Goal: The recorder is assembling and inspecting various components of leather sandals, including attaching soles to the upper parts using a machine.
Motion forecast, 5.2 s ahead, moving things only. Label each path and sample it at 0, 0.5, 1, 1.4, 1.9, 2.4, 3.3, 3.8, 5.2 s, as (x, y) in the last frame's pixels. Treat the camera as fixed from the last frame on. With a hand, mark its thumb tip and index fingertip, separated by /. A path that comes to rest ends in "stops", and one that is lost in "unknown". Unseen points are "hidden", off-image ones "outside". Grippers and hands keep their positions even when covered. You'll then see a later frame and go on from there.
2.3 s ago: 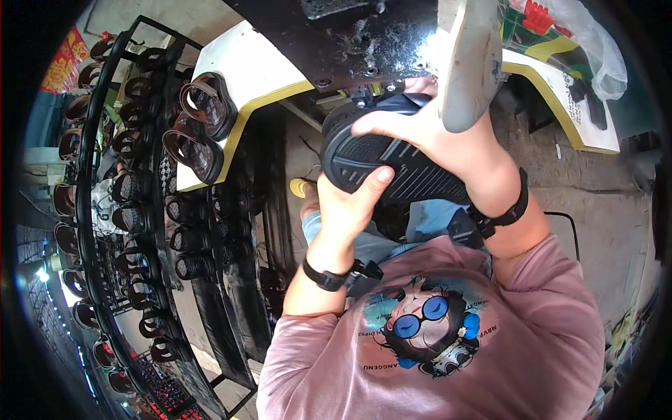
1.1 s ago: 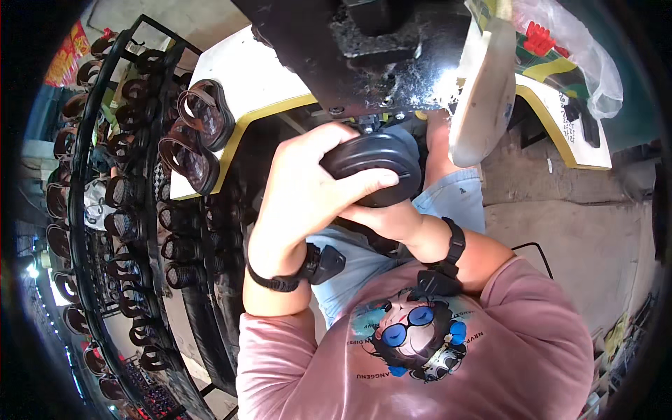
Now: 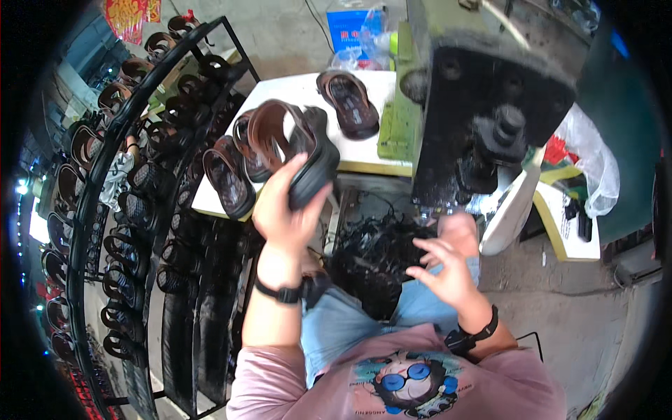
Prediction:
brown leather sandal with black sole: (297, 147) (289, 128) stops
brown leather sandal with black sole: (349, 103) (341, 106) (422, 319) (492, 280) (449, 250) (390, 250) (427, 246) (440, 247) (437, 259)
left hand: (325, 185)/(298, 158) (361, 172)/(353, 142) (398, 340)/(402, 294) (455, 275)/(448, 238) (368, 255)/(376, 237) (267, 229)/(254, 196) (424, 269)/(417, 231) (377, 256)/(380, 229) (395, 253)/(402, 230)
right hand: (411, 273)/(418, 241) (380, 272)/(378, 246) (384, 319)/(394, 283) (425, 369)/(430, 346) (490, 279)/(482, 245) (397, 280)/(401, 246) (420, 241)/(443, 196) (471, 281)/(460, 244) (436, 260)/(450, 227)

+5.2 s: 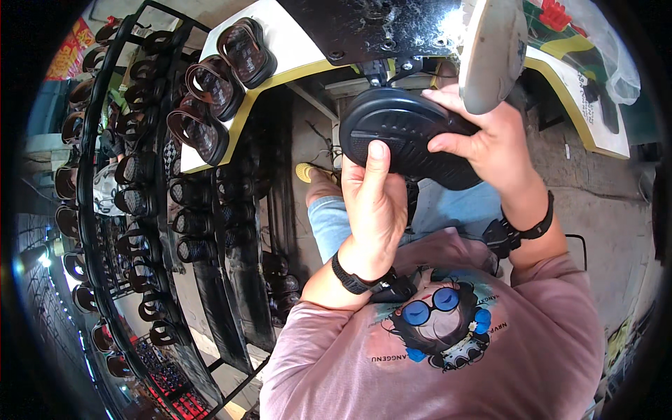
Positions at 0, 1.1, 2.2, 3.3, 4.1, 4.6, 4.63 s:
brown leather sandal with black sole: (198, 131) (198, 131) (198, 131) (196, 128) (237, 232) (273, 297) (272, 295)
brown leather sandal with black sole: (216, 87) (216, 87) (216, 87) (219, 89) (253, 192) (277, 281) (275, 279)
brown leather sandal with black sole: (248, 52) (248, 52) (248, 52) (248, 52) (256, 130) (233, 289) (228, 286)
brown leather sandal with black sole: (415, 139) (333, 156) (340, 156) (255, 40) (259, 85) (215, 266) (212, 267)
left hand: (370, 143)/(378, 115) (379, 249)/(349, 215) (385, 258)/(365, 229) (214, 101)/(197, 117) (262, 224)/(252, 223) (264, 286)/(265, 289) (260, 286)/(259, 289)
right hand: (430, 145)/(440, 100) (385, 217)/(370, 166) (384, 232)/(366, 185) (280, 68)/(282, 39) (273, 124)/(282, 107) (222, 284)/(229, 273) (219, 287)/(225, 276)

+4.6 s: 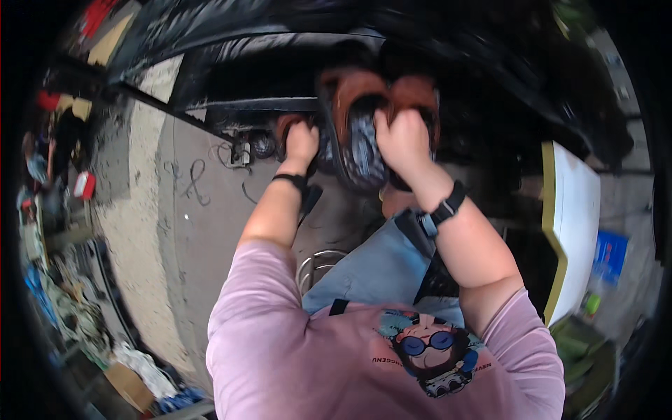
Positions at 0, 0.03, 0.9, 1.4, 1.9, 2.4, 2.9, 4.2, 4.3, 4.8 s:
brown leather sandal with black sole: (355, 118) (355, 104) hidden hidden hidden hidden hidden hidden hidden hidden
brown leather sandal with black sole: (260, 143) (260, 143) (260, 143) (260, 143) (260, 120) (269, 119) (258, 292) (581, 242) (570, 299) (498, 396)
brown leather sandal with black sole: (278, 132) (278, 132) (278, 132) (278, 132) (287, 124) (291, 110) (276, 276) (576, 245) stops
brown leather sandal with black sole: (302, 133) (302, 133) (302, 133) (302, 133) (307, 127) (335, 154) (387, 215) (574, 342) stops
brown leather sandal with black sole: hidden hidden hidden (326, 116) (321, 121) (343, 132) (419, 194) (575, 329) stops
left hand: (315, 128)/(307, 124) (314, 121)/(306, 115) (229, 85)/(224, 92) (256, 120)/(251, 124) (277, 119)/(277, 120) (282, 106)/(276, 104) (263, 283)/(258, 282) (535, 226)/(552, 227) (534, 287)/(550, 290) (491, 397)/(505, 389)
right hand: (379, 112)/(392, 124) (367, 98)/(380, 110) (369, 169)/(370, 163) (331, 136)/(341, 125) (307, 124)/(323, 111) (346, 140)/(348, 142) (418, 209)/(415, 201) (495, 333)/(510, 331) (482, 342)/(493, 337) (489, 399)/(501, 403)

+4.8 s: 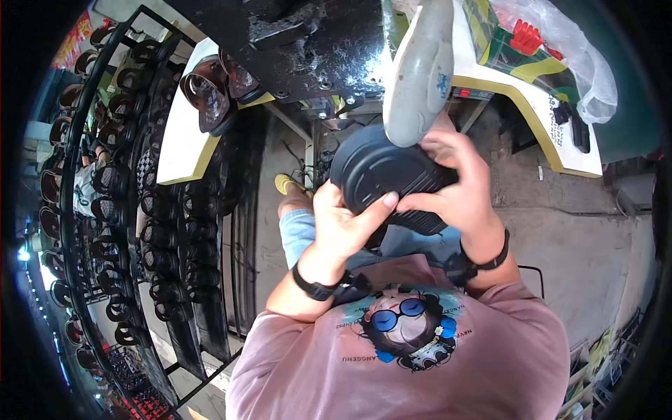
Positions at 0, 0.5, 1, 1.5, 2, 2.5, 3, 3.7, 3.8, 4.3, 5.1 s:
brown leather sandal with black sole: (394, 178) (412, 163) (413, 168) (334, 161) (321, 163) (355, 164) (362, 167) (338, 158) (341, 158) (359, 163) (175, 136)
left hand: (393, 198)/(384, 161) (375, 181)/(371, 149) (369, 177)/(368, 143) (257, 185)/(270, 142) (301, 170)/(288, 131) (354, 180)/(351, 143) (304, 186)/(306, 153) (324, 163)/(304, 139) (335, 166)/(321, 141) (328, 164)/(327, 144) (219, 132)/(212, 113)
right hand: (399, 200)/(431, 150) (516, 209)/(482, 159) (518, 220)/(496, 178) (425, 190)/(416, 147) (312, 196)/(312, 148) (339, 158)/(366, 126) (378, 246)/(373, 206) (300, 194)/(299, 165) (304, 195)/(303, 160) (385, 184)/(396, 137) (350, 198)/(352, 175)

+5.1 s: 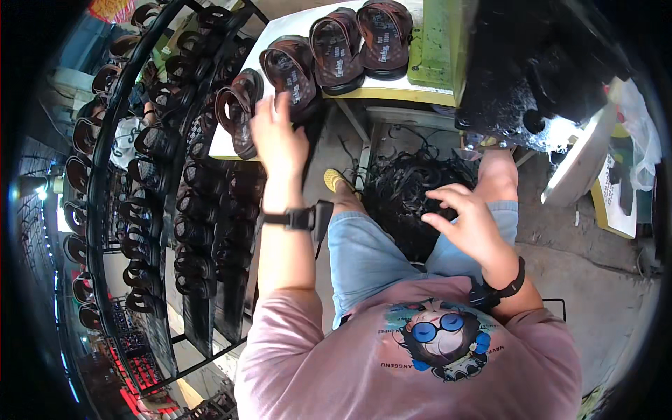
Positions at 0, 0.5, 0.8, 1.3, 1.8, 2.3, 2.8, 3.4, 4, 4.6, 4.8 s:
brown leather sandal with black sole: (291, 76) (419, 229) (482, 204) (464, 192) (412, 187) (435, 195) (462, 190) (445, 184) (417, 179) (446, 193) (456, 192)
left hand: (292, 118)/(289, 97) (427, 277)/(427, 200) (478, 218)/(477, 192) (381, 193)/(398, 165) (283, 157)/(258, 117) (413, 220)/(390, 183) (459, 223)/(448, 178) (412, 206)/(415, 165) (301, 154)/(320, 129) (440, 194)/(418, 167) (438, 196)/(428, 172)
right hand: (428, 219)/(433, 195) (418, 278)/(435, 217) (495, 230)/(538, 211) (544, 243)/(532, 199) (453, 221)/(456, 180) (465, 207)/(475, 189) (475, 185)/(487, 148) (421, 285)/(424, 263) (439, 208)/(439, 181) (438, 229)/(472, 183) (467, 216)/(490, 176)

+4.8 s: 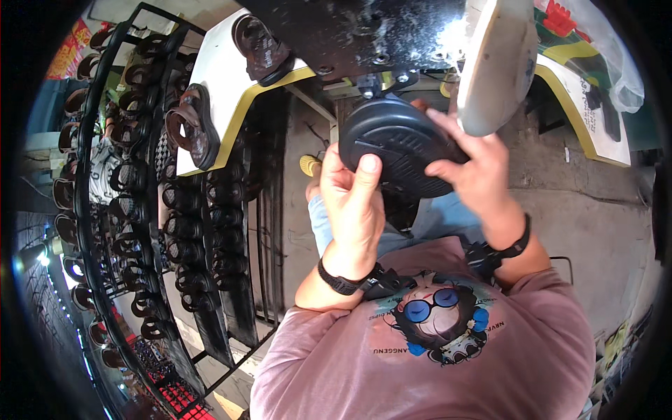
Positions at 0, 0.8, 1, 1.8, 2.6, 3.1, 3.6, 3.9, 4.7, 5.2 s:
brown leather sandal with black sole: (401, 147) (208, 89) (214, 88) stops
brown leather sandal with black sole: (262, 48) (262, 48) (258, 42) (433, 149) (353, 145) (365, 151) (399, 144) (409, 148) (386, 138) (413, 139)
left hand: (375, 155)/(361, 133) (227, 125)/(227, 102) (275, 90)/(266, 66) (434, 170)/(426, 141) (237, 161)/(257, 118) (343, 163)/(325, 122) (396, 165)/(377, 121) (354, 179)/(338, 143) (392, 149)/(375, 121) (372, 144)/(366, 122)
right hand: (423, 170)/(439, 122) (404, 162)/(436, 104) (384, 176)/(395, 123) (453, 186)/(503, 154) (425, 176)/(416, 129) (361, 171)/(373, 122) (369, 126)/(404, 73) (406, 260)/(399, 230) (364, 173)/(360, 132) (437, 161)/(441, 106)

